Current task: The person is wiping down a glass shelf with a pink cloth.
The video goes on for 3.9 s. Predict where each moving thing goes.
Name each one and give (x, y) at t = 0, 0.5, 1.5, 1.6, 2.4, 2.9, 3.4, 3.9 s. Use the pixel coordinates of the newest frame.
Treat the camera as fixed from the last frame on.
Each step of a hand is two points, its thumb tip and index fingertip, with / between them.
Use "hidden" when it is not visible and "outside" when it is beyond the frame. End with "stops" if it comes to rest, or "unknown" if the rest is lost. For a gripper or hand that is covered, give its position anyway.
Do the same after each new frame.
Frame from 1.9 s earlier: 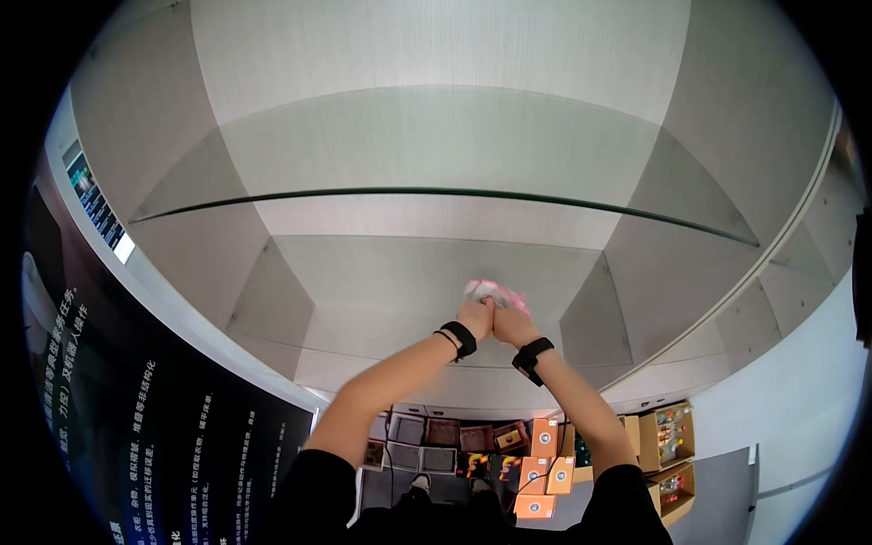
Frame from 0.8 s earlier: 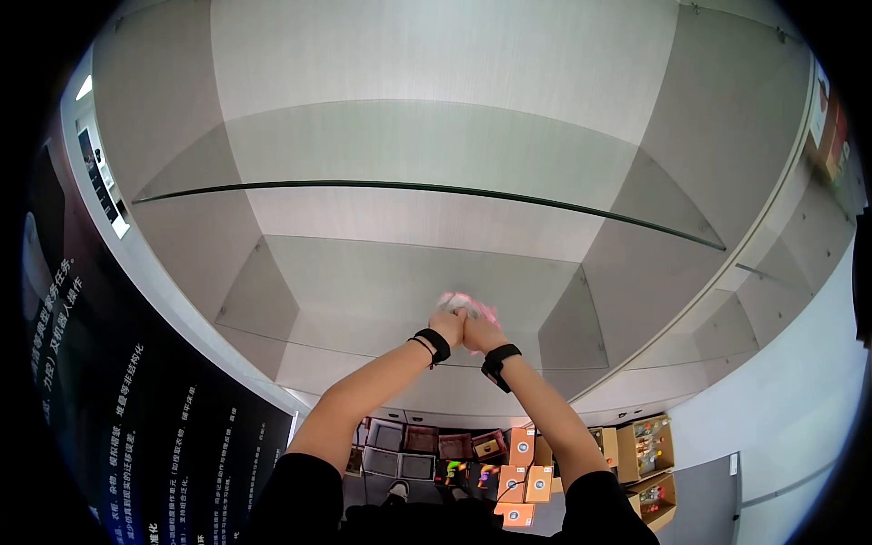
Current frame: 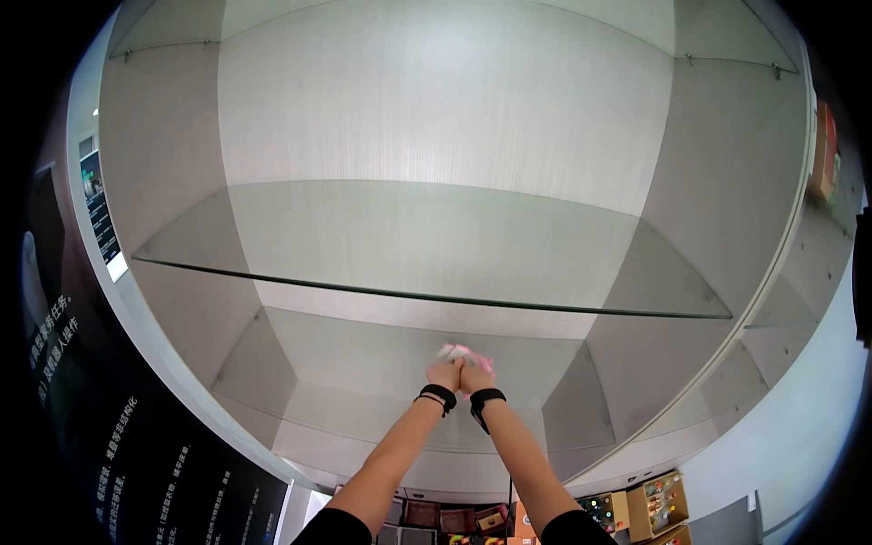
pink and white cloth: (466, 356) (461, 387) (457, 407) stops
left hand: (457, 367)/(459, 360) (453, 405)/(452, 396) (449, 424)/(449, 415) (449, 426)/(448, 417) stops
right hand: (462, 365)/(461, 363) (458, 409)/(457, 397) (456, 437)/(454, 414) stops

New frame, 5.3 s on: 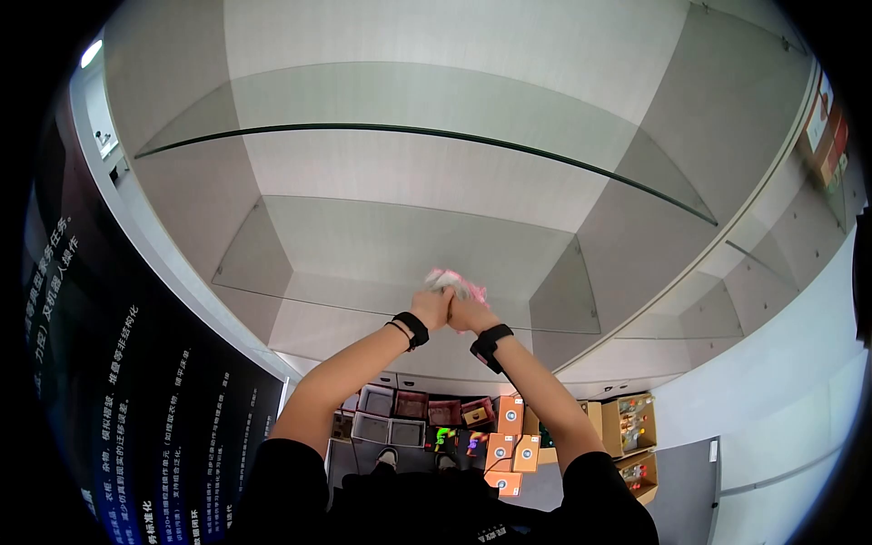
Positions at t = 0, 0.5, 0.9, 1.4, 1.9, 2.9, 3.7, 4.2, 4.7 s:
pink and white cloth: (455, 283) (456, 281) (457, 281) (456, 281) (451, 269) (444, 235) (437, 241) (435, 257) (436, 276)
left hand: (445, 305)/(449, 289) (446, 302)/(448, 285) (445, 304)/(448, 285) (445, 302)/(450, 284) (444, 298)/(445, 278) (439, 243)/(440, 233) (430, 261)/(429, 249) (426, 275)/(429, 257) (425, 298)/(426, 279)
right hand: (453, 311)/(450, 290) (453, 308)/(451, 283) (451, 308)/(451, 282) (451, 306)/(454, 281) (448, 293)/(443, 273) (442, 242)/(441, 234) (435, 260)/(435, 247) (433, 278)/(429, 259) (431, 303)/(431, 278)

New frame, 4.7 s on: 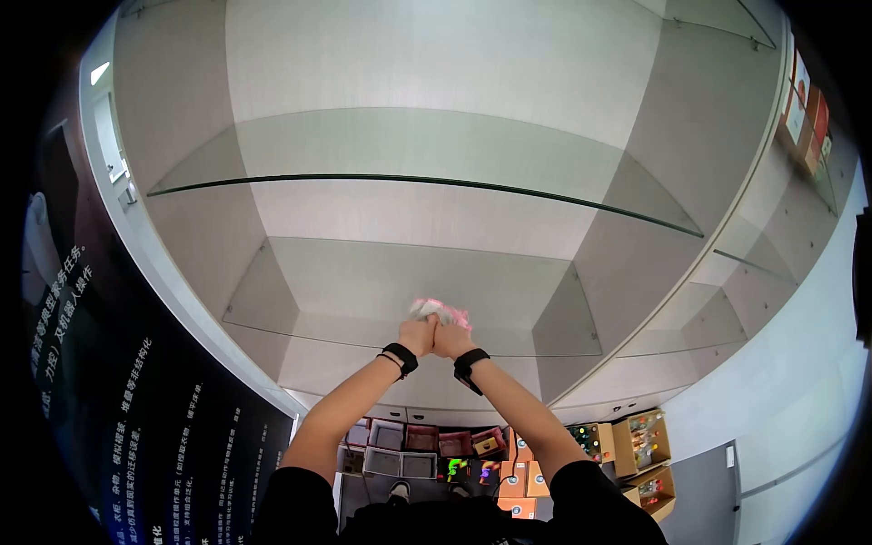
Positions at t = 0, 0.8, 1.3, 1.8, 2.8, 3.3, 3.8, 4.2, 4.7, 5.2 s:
pink and white cloth: (440, 311) (439, 316) (441, 317) (440, 317) (436, 324) (430, 317) (427, 306) (427, 297) (422, 261) (419, 263)
left hand: (430, 332)/(430, 315) (429, 339)/(430, 320) (429, 338)/(430, 318) (431, 337)/(431, 316) (422, 347)/(425, 330) (419, 337)/(420, 325) (417, 325)/(417, 309) (416, 316)/(417, 298) (413, 273)/(412, 266) (411, 274)/(409, 269)
right hand: (436, 337)/(435, 314) (436, 343)/(434, 317) (435, 343)/(436, 315) (435, 344)/(436, 314) (433, 347)/(430, 331) (432, 340)/(426, 326) (427, 325)/(421, 307) (425, 319)/(419, 294) (416, 271)/(416, 263) (413, 271)/(413, 268)

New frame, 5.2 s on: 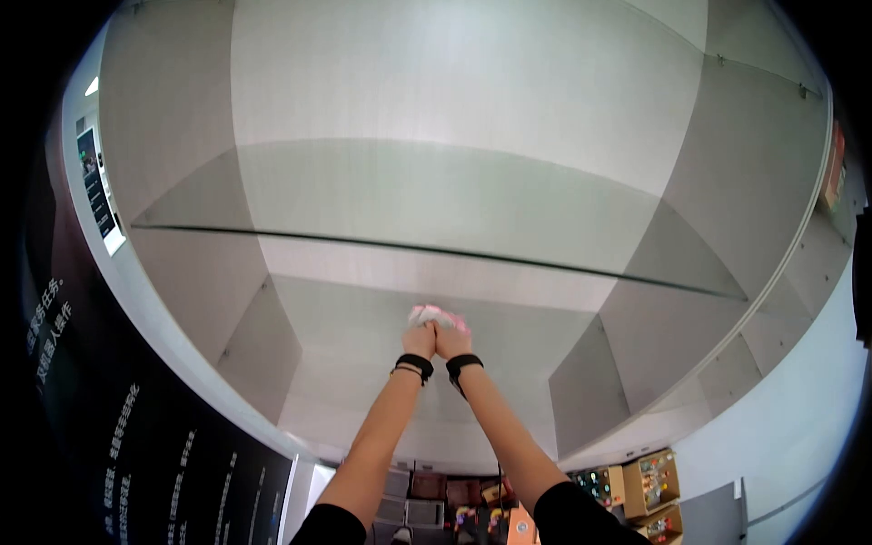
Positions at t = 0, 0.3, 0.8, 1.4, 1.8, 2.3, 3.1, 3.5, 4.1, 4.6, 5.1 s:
pink and white cloth: (439, 317) (432, 359) (431, 357) (423, 377) (423, 386) (423, 377) (418, 364) (419, 369) (419, 370) (419, 367) (419, 358)
left hand: (429, 329)/(427, 323) (423, 373)/(420, 366) (419, 375)/(417, 361) (410, 398)/(410, 385) (410, 407)/(411, 394) (409, 396)/(414, 378) (409, 383)/(410, 369) (407, 392)/(408, 378) (407, 391)/(407, 374) (410, 388)/(407, 371) (409, 376)/(408, 363)
right hand: (432, 327)/(432, 322) (435, 381)/(427, 359) (426, 378)/(424, 353) (419, 395)/(417, 378) (424, 408)/(417, 388) (418, 397)/(416, 379) (415, 388)/(414, 363) (416, 393)/(413, 367) (417, 394)/(415, 368) (415, 388)/(416, 368) (415, 380)/(415, 356)

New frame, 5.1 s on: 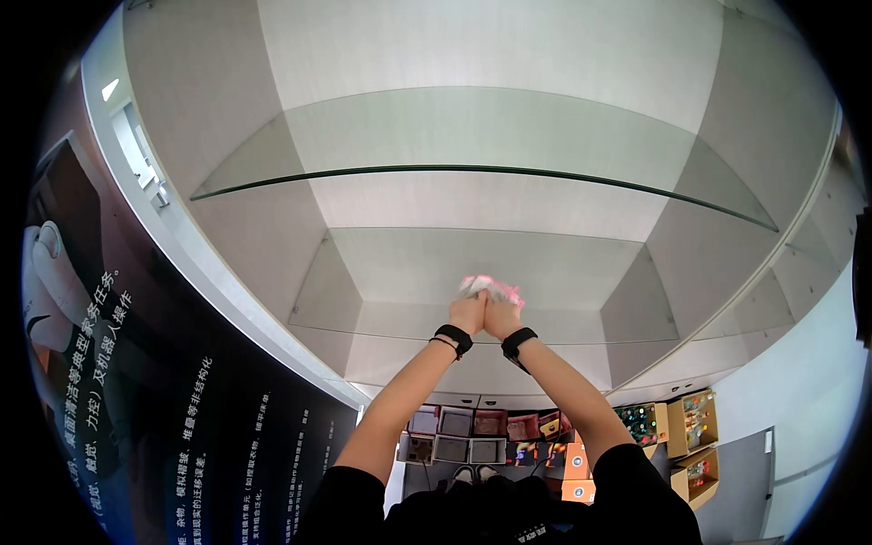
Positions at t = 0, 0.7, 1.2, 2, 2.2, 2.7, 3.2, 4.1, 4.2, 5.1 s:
pink and white cloth: (490, 287) (491, 285) (490, 293) (484, 277) (483, 256) (474, 227) (465, 271) (429, 308) (429, 306) (436, 246)
left hand: (483, 306)/(481, 293) (483, 304)/(482, 290) (476, 316)/(478, 297) (476, 299)/(474, 282) (474, 276)/(471, 261) (466, 240)/(464, 234) (463, 290)/(458, 284) (421, 330)/(418, 319) (421, 327)/(419, 315) (428, 258)/(427, 252)
right hand: (488, 309)/(487, 286) (489, 306)/(487, 285) (491, 316)/(483, 293) (487, 299)/(476, 277) (480, 273)/(476, 255) (472, 234)/(469, 227) (467, 288)/(462, 276) (433, 330)/(427, 312) (431, 327)/(426, 311) (432, 256)/(430, 251)

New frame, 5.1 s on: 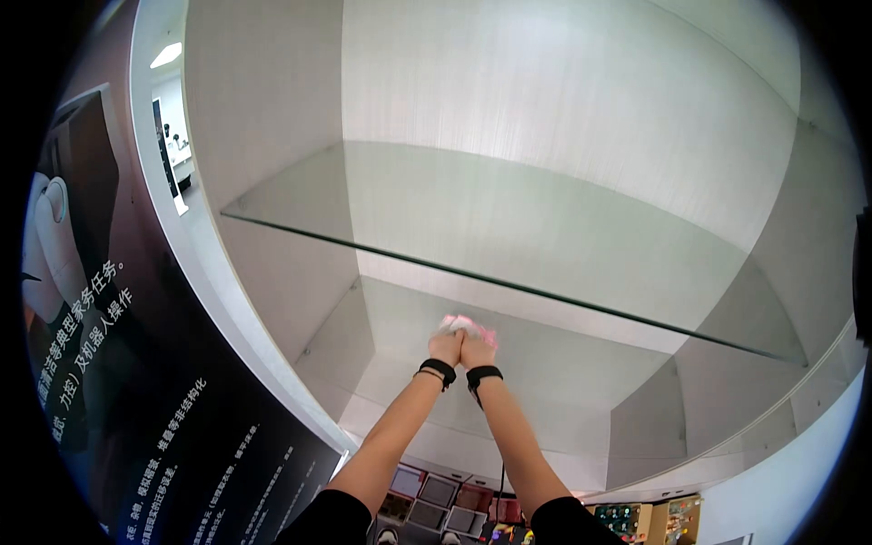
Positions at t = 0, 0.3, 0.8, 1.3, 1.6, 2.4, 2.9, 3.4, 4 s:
pink and white cloth: (469, 327) (468, 328) (450, 386) (443, 374) (446, 349) (448, 330) (442, 357) (438, 369) (438, 371)
left hand: (459, 338)/(459, 331) (458, 341)/(458, 331) (439, 401)/(439, 388) (435, 391)/(432, 377) (438, 364)/(435, 353) (436, 340)/(436, 335) (431, 369)/(431, 362) (427, 383)/(427, 375) (427, 388)/(426, 379)
right hand: (463, 336)/(461, 329) (462, 335)/(464, 332) (443, 405)/(444, 387) (439, 393)/(438, 384) (441, 365)/(441, 361) (441, 343)/(444, 329) (434, 373)/(438, 355) (431, 388)/(434, 370) (429, 393)/(435, 375)

